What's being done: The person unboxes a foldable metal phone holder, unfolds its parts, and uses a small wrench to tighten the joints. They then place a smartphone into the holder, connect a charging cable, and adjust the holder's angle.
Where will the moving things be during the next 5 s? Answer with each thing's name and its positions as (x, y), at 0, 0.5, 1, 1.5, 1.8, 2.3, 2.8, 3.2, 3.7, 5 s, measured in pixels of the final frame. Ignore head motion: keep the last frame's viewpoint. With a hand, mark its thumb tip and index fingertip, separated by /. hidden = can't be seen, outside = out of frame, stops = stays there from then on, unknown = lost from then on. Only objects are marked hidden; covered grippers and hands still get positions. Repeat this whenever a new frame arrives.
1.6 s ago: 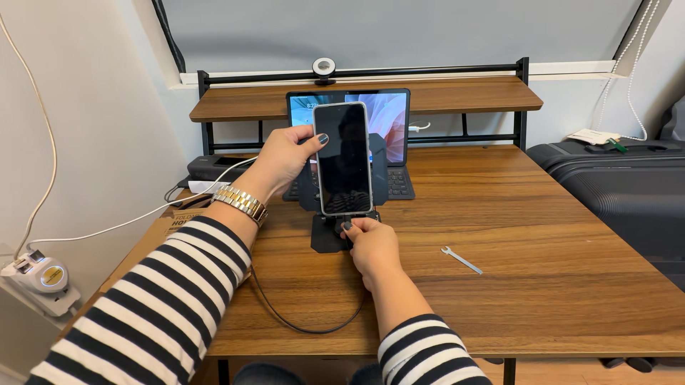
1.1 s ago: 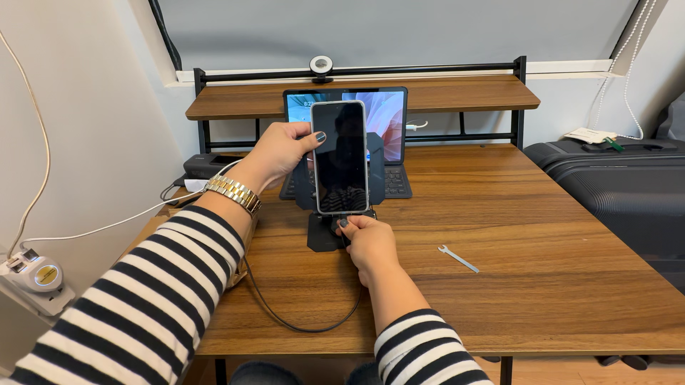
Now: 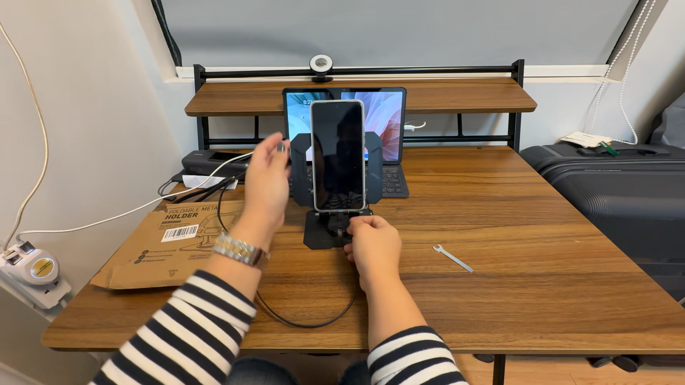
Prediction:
left hand: (284, 149)/(283, 135) (298, 176)/(295, 151) (302, 179)/(303, 153) (303, 179)/(298, 153) (303, 179)/(300, 153) (304, 176)/(305, 173) stops
right hand: (353, 223)/(348, 223) (388, 204)/(394, 201) (402, 177)/(403, 173) (384, 186)/(388, 175) (386, 187)/(386, 178) (386, 185)/(385, 182) stops

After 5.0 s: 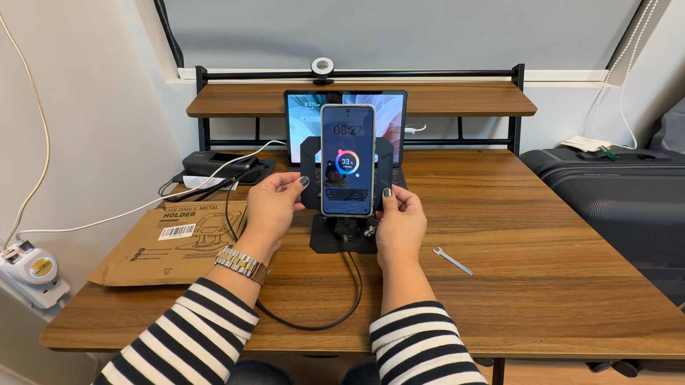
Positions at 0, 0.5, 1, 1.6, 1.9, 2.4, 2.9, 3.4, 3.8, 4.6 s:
left hand: (304, 180)/(305, 177) (305, 180)/(305, 177) (306, 180)/(305, 177) (305, 180)/(304, 177) (305, 180)/(305, 177) (305, 180)/(305, 176) (305, 180)/(306, 176) (305, 180)/(305, 176) (308, 252)/(321, 239) (315, 262)/(321, 254)
right hand: (387, 190)/(385, 188) (387, 190)/(385, 188) (388, 190)/(386, 187) (388, 190)/(386, 187) (387, 190)/(385, 187) (386, 189)/(385, 186) (360, 195)/(396, 170) (381, 190)/(400, 175) (384, 190)/(388, 179) (379, 208)/(380, 203)

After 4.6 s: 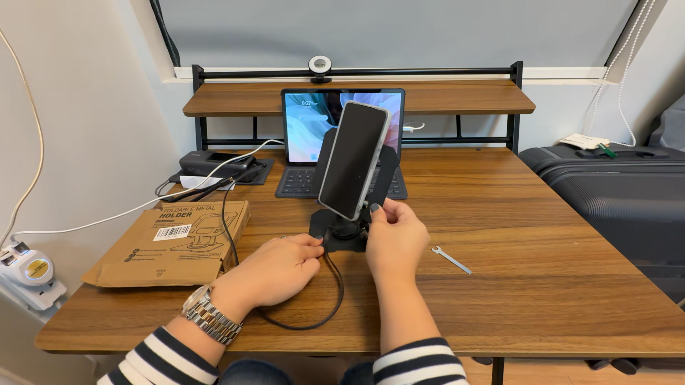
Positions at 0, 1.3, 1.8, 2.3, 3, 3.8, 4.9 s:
smartphone in a clear case: (354, 160) (342, 159) (327, 161) (320, 165) (320, 162) (335, 161) (319, 163)
black foldable metal phone holder: (349, 201) (342, 201) (334, 202) (331, 202) (328, 203) (339, 199) (329, 200)
right hand: (377, 206)/(378, 202) (381, 186)/(378, 178) (361, 177)/(361, 168) (345, 164)/(331, 176) (336, 213)/(340, 208) (378, 197)/(391, 199) (344, 213)/(351, 218)

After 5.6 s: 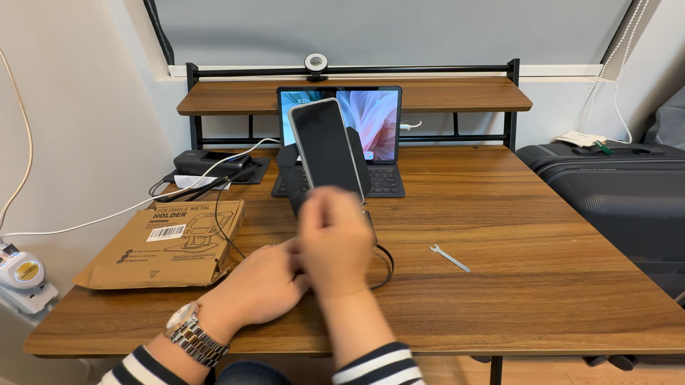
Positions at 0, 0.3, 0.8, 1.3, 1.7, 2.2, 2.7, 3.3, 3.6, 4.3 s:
smartphone in a clear case: (326, 156) (326, 156) (341, 160) (335, 157) stops
black foldable metal phone holder: (325, 192) (332, 200) (341, 203) (335, 200) stops
left hand: (307, 280)/(312, 274) (303, 272)/(314, 262) (305, 269)/(312, 265) (304, 266)/(310, 261) (297, 242)/(291, 256) (297, 176)/(298, 173) (244, 171)/(257, 212) (247, 172)/(258, 214) (246, 172)/(258, 214) (277, 178)/(263, 170)
right hand: (317, 204)/(316, 203) (381, 173)/(377, 159) (376, 192)/(374, 186) (369, 190)/(364, 183) (369, 188)/(367, 182) (369, 189)/(367, 187) (423, 171)/(393, 217) (398, 176)/(385, 223) (390, 176)/(384, 223) (375, 184)/(382, 205)

